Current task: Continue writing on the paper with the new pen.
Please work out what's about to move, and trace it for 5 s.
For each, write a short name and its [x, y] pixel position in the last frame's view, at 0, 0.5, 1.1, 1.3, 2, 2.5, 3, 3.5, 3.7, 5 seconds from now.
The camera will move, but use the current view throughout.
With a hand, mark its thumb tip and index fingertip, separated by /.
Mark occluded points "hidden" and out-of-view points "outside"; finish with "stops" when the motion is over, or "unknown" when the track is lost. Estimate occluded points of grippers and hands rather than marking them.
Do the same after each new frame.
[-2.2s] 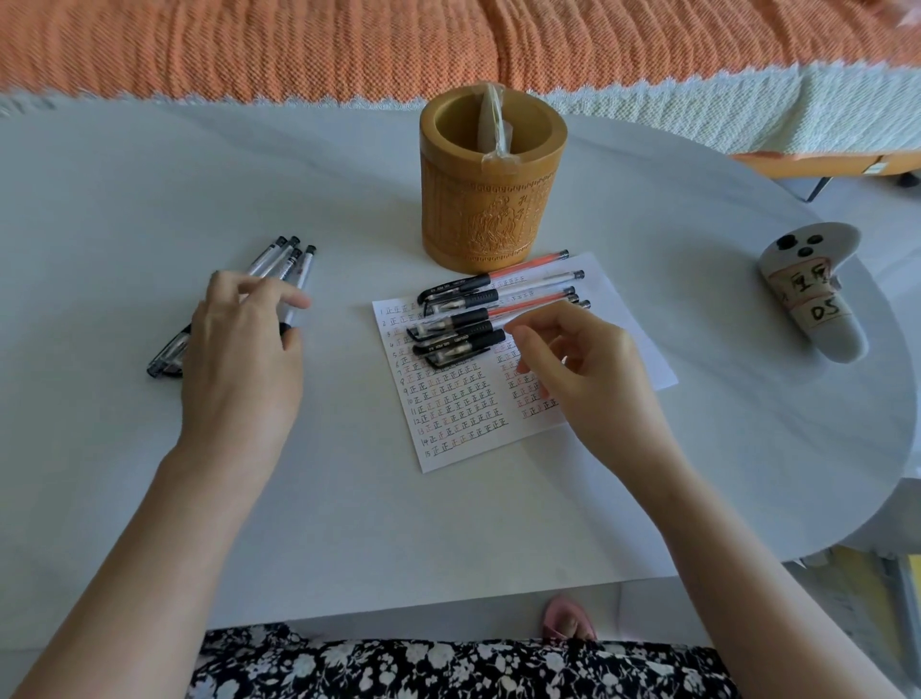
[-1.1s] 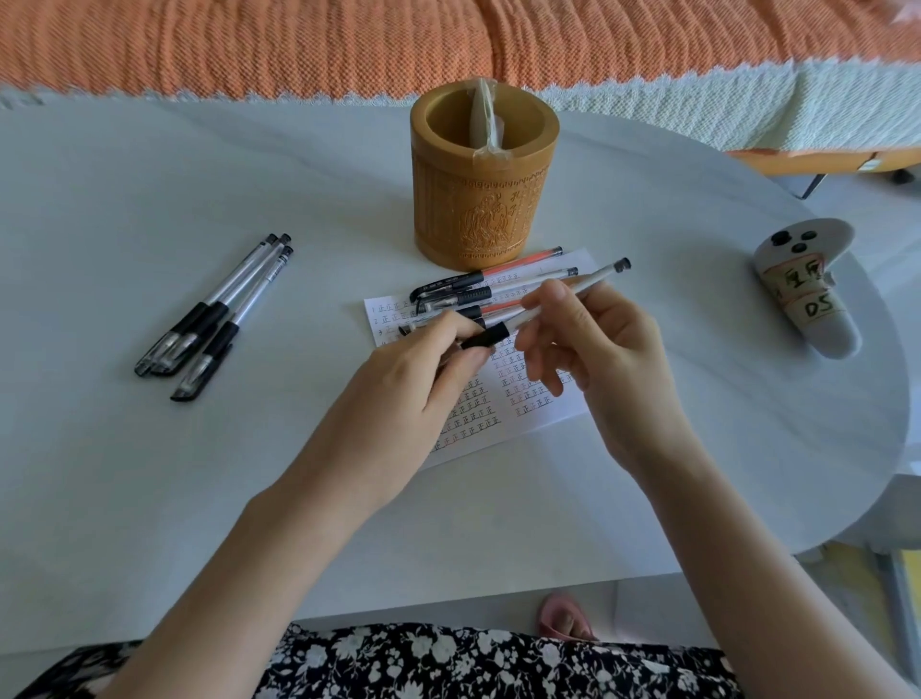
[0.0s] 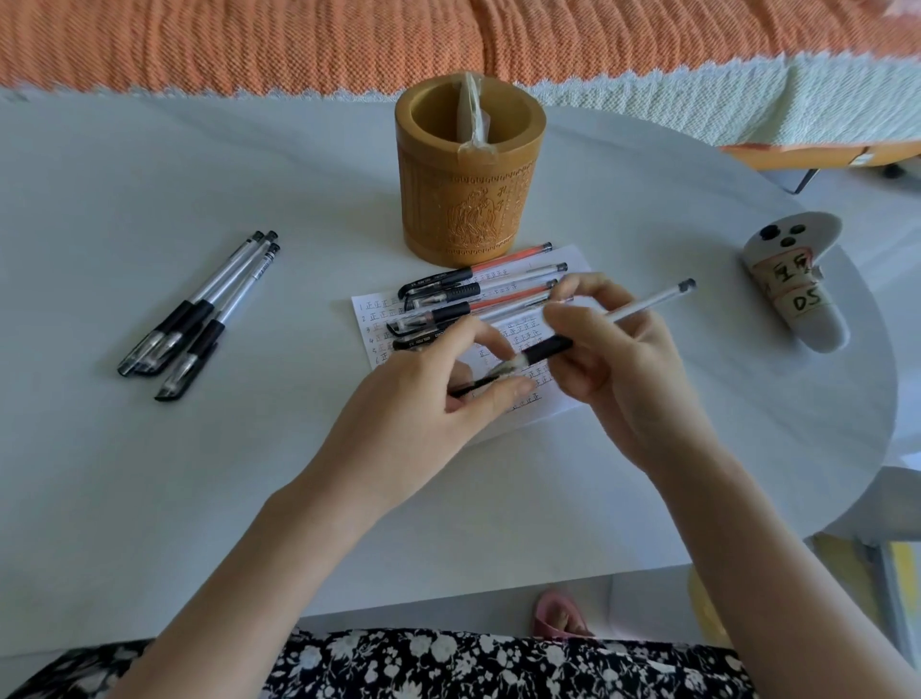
clear gel pen with black grip: [593, 327] [659, 323] [651, 329] [650, 330] [648, 329] [644, 328] [648, 328] [644, 328] [645, 328] [670, 321]
left hand: [531, 383]/[511, 362] [530, 409]/[510, 356] [529, 414]/[506, 364] [528, 413]/[505, 364] [528, 413]/[506, 362] [527, 413]/[504, 363] [528, 411]/[505, 361] [528, 415]/[505, 362] [527, 412]/[505, 362] [510, 387]/[519, 356]
right hand: [543, 313]/[552, 308] [548, 321]/[592, 352] [563, 338]/[595, 384] [564, 339]/[595, 382] [564, 339]/[595, 380] [563, 346]/[597, 382] [564, 341]/[599, 379] [560, 346]/[595, 381] [560, 346]/[594, 382] [574, 326]/[604, 370]

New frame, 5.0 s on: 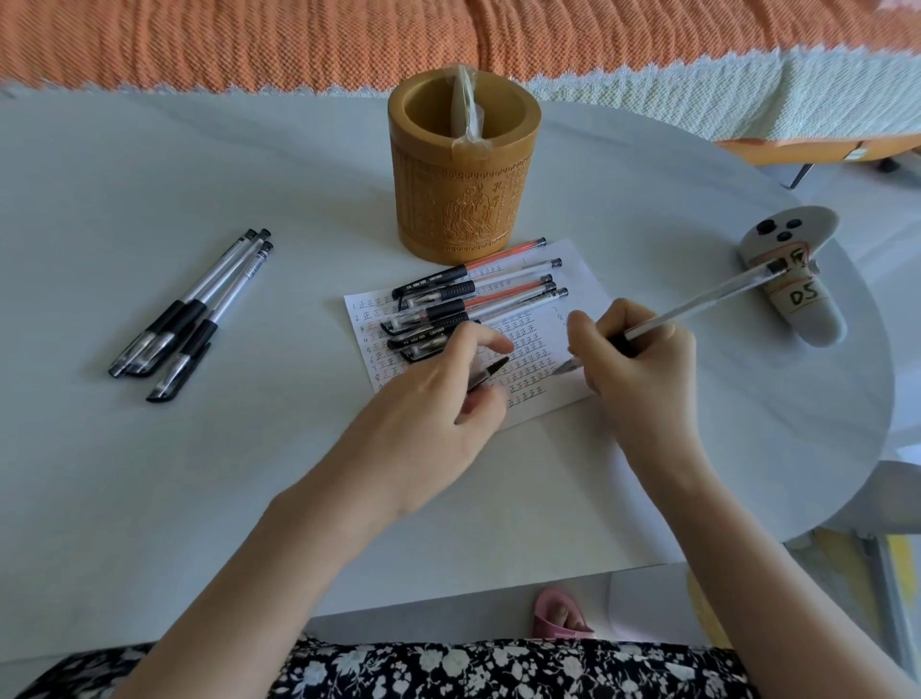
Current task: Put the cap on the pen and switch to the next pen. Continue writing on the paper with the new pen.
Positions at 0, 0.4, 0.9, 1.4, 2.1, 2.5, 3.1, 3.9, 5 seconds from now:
clear gel pen with black grip: [668, 317] [648, 316] [586, 323] [566, 323] [459, 288] [445, 292] stops
clear gel pen with black grip and barcode label: [212, 321] [212, 321] [212, 321] [212, 321] [212, 321] [212, 321] [227, 280] [498, 323] [559, 328]
left hand: [507, 384]/[516, 353] [528, 397]/[539, 363] [512, 365]/[509, 375] [495, 355]/[493, 369] [440, 303]/[416, 291] [373, 279]/[367, 264] [233, 314]/[262, 296] [484, 359]/[467, 297] [533, 352]/[521, 354]
right hand: [571, 322]/[601, 367] [542, 307]/[582, 356] [536, 308]/[521, 332] [522, 316]/[529, 346] [529, 292]/[510, 333] [515, 316]/[511, 333] [489, 327]/[485, 339] [529, 276]/[494, 315] [497, 337]/[543, 339]

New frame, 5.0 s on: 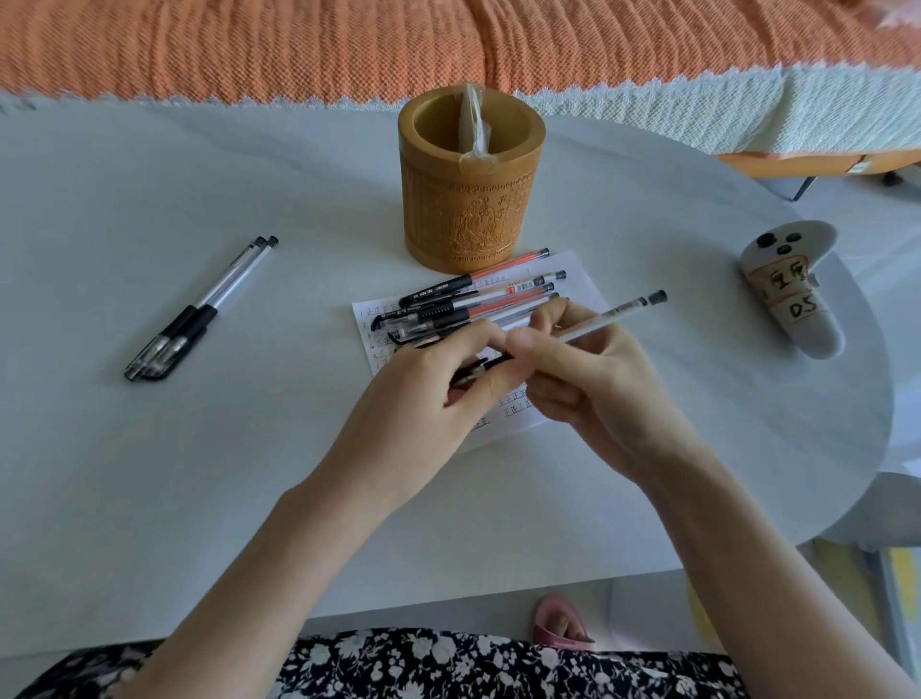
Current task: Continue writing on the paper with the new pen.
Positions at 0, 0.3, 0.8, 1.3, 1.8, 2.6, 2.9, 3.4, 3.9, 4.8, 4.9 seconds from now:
clear gel pen with black grip and barcode label: [561, 337] [650, 320] [657, 331] stops
left hand: [536, 360]/[524, 362] [523, 398]/[499, 375] [524, 420]/[503, 372] stops
right hand: [501, 345]/[546, 347] [607, 308]/[572, 281] [555, 325]/[595, 377] [573, 345]/[607, 380] [575, 344]/[609, 376] [570, 354]/[607, 377] [577, 348]/[610, 378] [575, 346]/[606, 380] [569, 358]/[606, 380] [572, 359]/[612, 378] [571, 357]/[615, 377]

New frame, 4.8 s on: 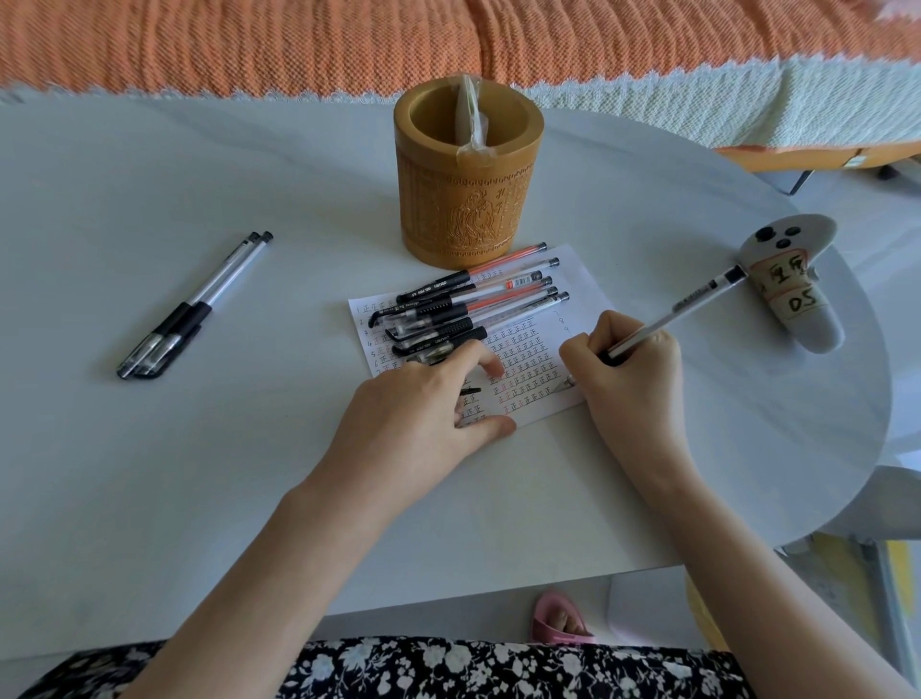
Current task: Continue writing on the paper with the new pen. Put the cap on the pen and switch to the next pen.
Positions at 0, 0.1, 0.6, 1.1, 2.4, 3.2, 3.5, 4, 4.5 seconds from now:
clear gel pen with black grip and barcode label: [651, 329] [650, 329] [670, 319] [602, 335] [567, 336] [477, 303] [472, 309] [461, 313] [461, 313]
clear gel pen with black grip: [202, 307] [202, 307] [202, 307] [202, 307] [202, 307] [202, 307] [202, 307] [206, 302] [261, 299]
left hand: [525, 416]/[500, 365] [525, 415]/[501, 366] [509, 390]/[530, 362] [533, 393]/[552, 354] [510, 372]/[479, 364] [436, 339]/[436, 317] [421, 316]/[422, 303] [208, 320]/[207, 282] [238, 313]/[247, 278]
right hand: [571, 355]/[612, 374] [570, 353]/[615, 372] [573, 317]/[611, 358] [512, 316]/[565, 368] [521, 347]/[529, 356] [516, 326]/[510, 346] [506, 330]/[503, 350] [469, 336]/[469, 338] [461, 333]/[454, 339]

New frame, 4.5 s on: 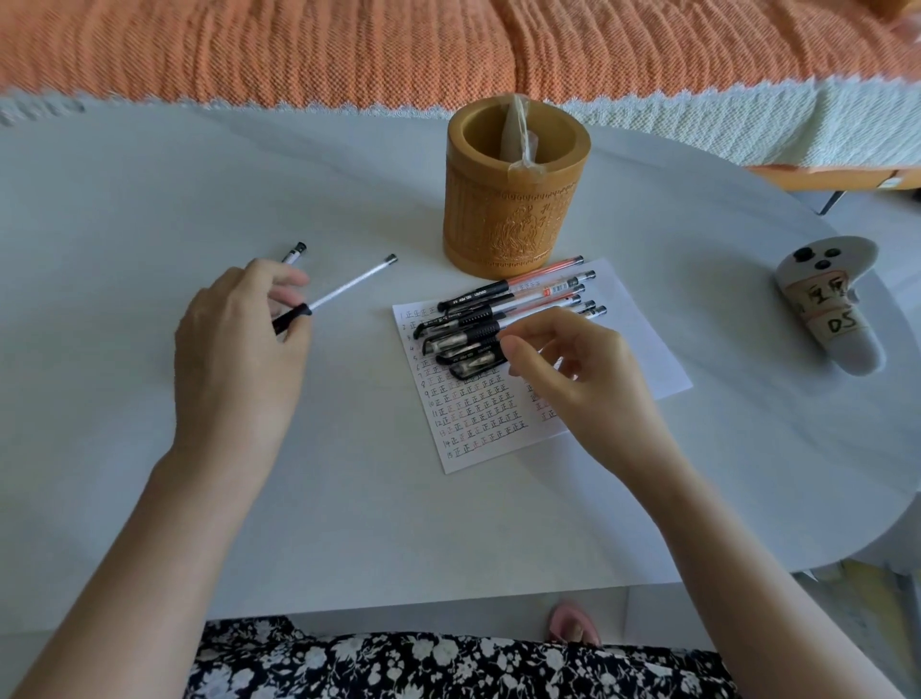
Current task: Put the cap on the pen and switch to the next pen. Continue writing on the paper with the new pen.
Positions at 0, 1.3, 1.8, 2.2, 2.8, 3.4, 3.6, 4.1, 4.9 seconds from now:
clear gel pen with black grip: [319, 301] [598, 341] [722, 339] [706, 346] stops
left hand: [292, 314]/[302, 281] [555, 374]/[556, 360] [557, 422]/[537, 380] [553, 429]/[536, 385] stops
right hand: [504, 341]/[498, 347] [556, 339]/[585, 353] [633, 298]/[602, 338] [598, 333]/[624, 387] [608, 346]/[639, 390] [613, 348]/[643, 390] [611, 347]/[640, 390] [611, 360]/[644, 393] [614, 350]/[651, 389]

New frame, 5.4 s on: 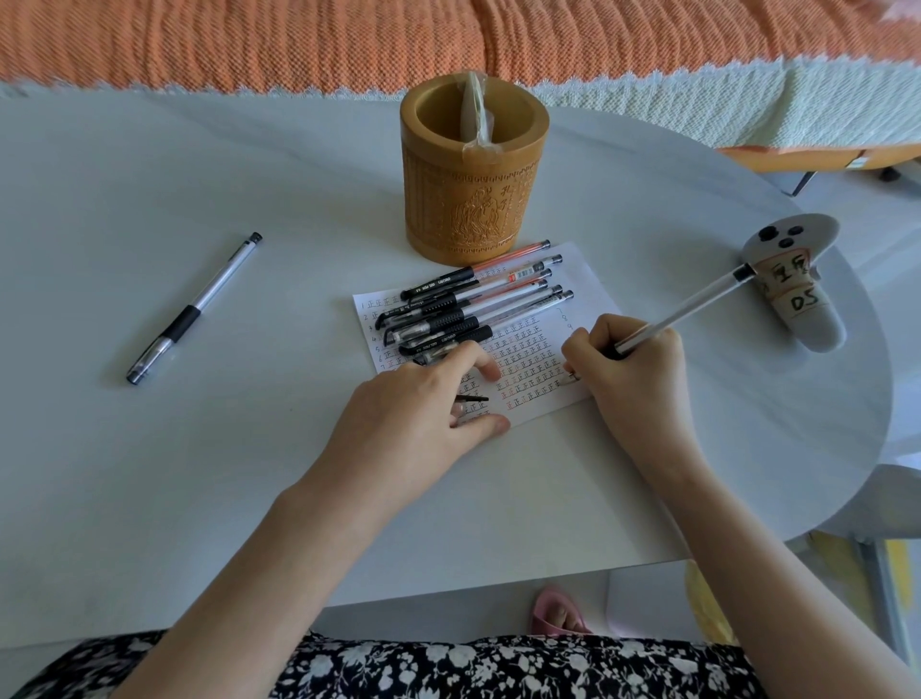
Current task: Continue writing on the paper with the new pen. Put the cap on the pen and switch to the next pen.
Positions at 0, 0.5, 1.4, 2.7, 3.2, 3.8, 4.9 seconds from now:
clear gel pen with black grip: [655, 326] [655, 326] [657, 324] [573, 307] [513, 295] [489, 324] [482, 333]
clear gel pen with black grip: [194, 308] [194, 308] [194, 308] [194, 308] [194, 308] [194, 308] [304, 283]
left hand: [519, 419]/[500, 375] [519, 418]/[500, 376] [517, 417]/[501, 373] [504, 369]/[508, 362] [474, 333]/[467, 324] [455, 329]/[431, 303] [300, 296]/[302, 250]
right hand: [572, 344]/[601, 377] [572, 344]/[599, 379] [577, 343]/[614, 372] [534, 330]/[517, 337] [527, 307]/[508, 337] [534, 315]/[519, 344] [502, 321]/[495, 342]

